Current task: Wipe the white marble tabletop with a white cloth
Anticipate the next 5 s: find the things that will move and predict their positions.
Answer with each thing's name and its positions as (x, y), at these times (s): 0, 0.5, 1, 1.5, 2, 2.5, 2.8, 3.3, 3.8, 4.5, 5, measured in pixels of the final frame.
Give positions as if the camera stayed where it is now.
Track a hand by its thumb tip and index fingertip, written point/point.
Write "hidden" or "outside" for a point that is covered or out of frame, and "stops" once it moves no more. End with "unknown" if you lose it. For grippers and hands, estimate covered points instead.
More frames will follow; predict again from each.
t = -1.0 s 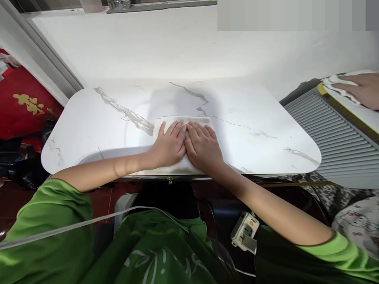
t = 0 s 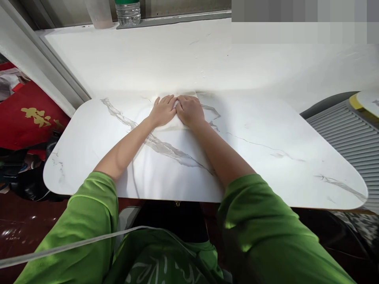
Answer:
white folded cloth: (175, 111) (147, 166) (139, 116) (137, 119) (81, 166) (96, 121) (116, 110) (122, 149) (139, 144) (151, 114) (169, 169)
left hand: (175, 107)/(177, 99) (147, 165)/(150, 146) (139, 113)/(143, 105) (136, 118)/(140, 107) (80, 166)/(86, 145) (97, 120)/(98, 109) (114, 108)/(115, 98) (121, 151)/(121, 134) (138, 145)/(141, 130) (150, 113)/(152, 101) (171, 168)/(172, 148)
right hand: (180, 103)/(174, 102) (150, 160)/(145, 146) (141, 110)/(137, 110) (140, 114)/(135, 112) (82, 156)/(78, 153) (97, 117)/(95, 112) (118, 106)/(114, 101) (124, 148)/(120, 138) (143, 141)/(137, 132) (155, 112)/(150, 107) (174, 165)/(165, 152)

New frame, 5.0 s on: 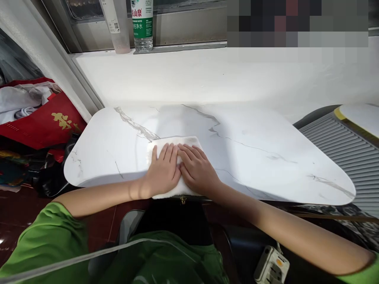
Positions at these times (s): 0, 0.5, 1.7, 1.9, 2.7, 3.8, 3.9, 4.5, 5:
white folded cloth: (176, 166) (182, 134) (251, 167) (258, 160) (229, 115) (212, 152) (209, 140) (201, 119) (192, 164)
left hand: (178, 165)/(178, 148) (181, 131)/(183, 121) (260, 165)/(255, 147) (263, 154)/(260, 139) (236, 111)/(234, 103) (215, 148)/(216, 135) (211, 136)/(211, 125) (201, 115)/(200, 107) (194, 162)/(194, 146)
right hand: (181, 163)/(172, 152) (186, 130)/(179, 126) (265, 164)/(249, 155) (269, 152)/(254, 145) (240, 113)/(230, 108) (221, 148)/(212, 138) (217, 135)/(208, 128) (205, 115)/(199, 109) (195, 161)/(194, 146)

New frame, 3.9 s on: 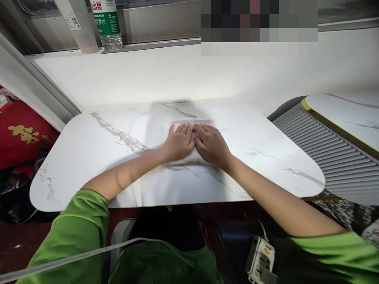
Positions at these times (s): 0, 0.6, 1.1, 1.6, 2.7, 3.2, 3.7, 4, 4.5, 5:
white folded cloth: (190, 142) (181, 120) (174, 170) (165, 142) (154, 166) (142, 146) (138, 123) (137, 134) (127, 176) (120, 123)
left hand: (191, 139)/(191, 126) (181, 117)/(180, 108) (174, 169)/(175, 150) (162, 135)/(163, 126) (153, 162)/(156, 146) (139, 144)/(142, 132) (135, 120)/(138, 112) (134, 132)/(137, 121) (122, 175)/(126, 157) (116, 121)/(119, 113)
right hand: (197, 137)/(188, 130) (185, 116)/(179, 111) (176, 167)/(175, 151) (168, 136)/(165, 127) (157, 162)/(155, 147) (144, 144)/(141, 133) (139, 120)/(138, 112) (138, 133)/(137, 122) (125, 177)/(123, 158) (121, 121)/(119, 114)

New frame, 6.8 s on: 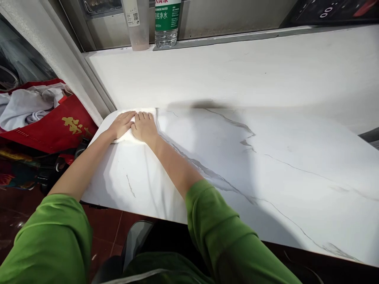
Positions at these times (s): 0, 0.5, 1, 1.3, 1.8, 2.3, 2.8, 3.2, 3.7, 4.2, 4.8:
white folded cloth: (134, 125) (146, 145) (175, 178) (183, 132) (189, 126) (218, 196) (219, 147) (219, 123) (250, 167) (320, 222) (262, 130)
left hand: (132, 121)/(136, 113) (146, 144)/(147, 131) (176, 173)/(179, 155) (182, 129)/(184, 119) (187, 124)/(188, 114) (224, 193)/(221, 168) (223, 144)/(222, 130) (221, 119)/(222, 108) (262, 165)/(257, 144) (339, 225)/(322, 189) (271, 125)/(267, 113)
right hand: (133, 123)/(136, 114) (147, 146)/(147, 133) (179, 176)/(176, 157) (187, 131)/(183, 120) (193, 126)/(189, 115) (228, 197)/(218, 171) (229, 134)/(218, 133) (227, 112)/(217, 111) (266, 157)/(251, 142) (336, 209)/(311, 176) (274, 120)/(262, 114)

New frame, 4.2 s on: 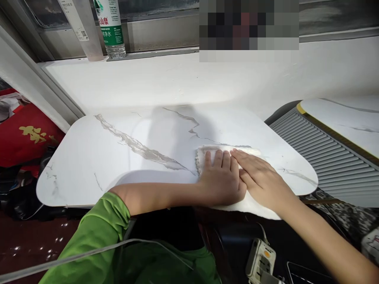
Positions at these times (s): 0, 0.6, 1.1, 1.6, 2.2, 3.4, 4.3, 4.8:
white folded cloth: (234, 180) (203, 123) (197, 121) (191, 161) (175, 125) (159, 178) (145, 139) (130, 170)
left hand: (240, 178)/(233, 158) (206, 119)/(204, 110) (200, 118)/(198, 109) (192, 160)/(192, 143) (172, 121)/(174, 114) (157, 171)/(159, 157) (143, 135)/(146, 127) (127, 165)/(130, 152)
right hand: (240, 169)/(227, 151) (208, 115)/(202, 111) (203, 115)/(197, 110) (196, 155)/(191, 143) (178, 121)/(174, 116) (161, 173)/(158, 157) (147, 136)/(146, 126) (130, 165)/(128, 151)

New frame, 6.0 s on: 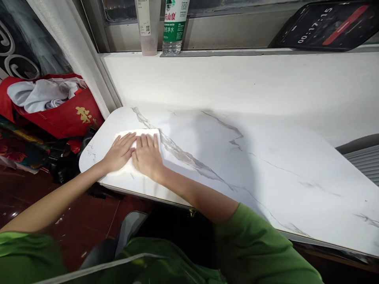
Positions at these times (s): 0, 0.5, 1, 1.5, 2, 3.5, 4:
white folded cloth: (135, 153) (111, 144) (132, 120) (139, 137) (150, 167) (183, 172) (187, 138)
left hand: (133, 148)/(138, 138) (110, 140)/(114, 131) (129, 117)/(132, 111) (137, 137)/(140, 127) (147, 163)/(151, 150) (182, 167)/(186, 152) (186, 135)/(188, 126)
right hand: (134, 150)/(137, 138) (111, 141)/(114, 131) (132, 116)/(132, 111) (141, 136)/(140, 126) (152, 164)/(149, 149) (186, 169)/(183, 152) (192, 135)/(187, 126)

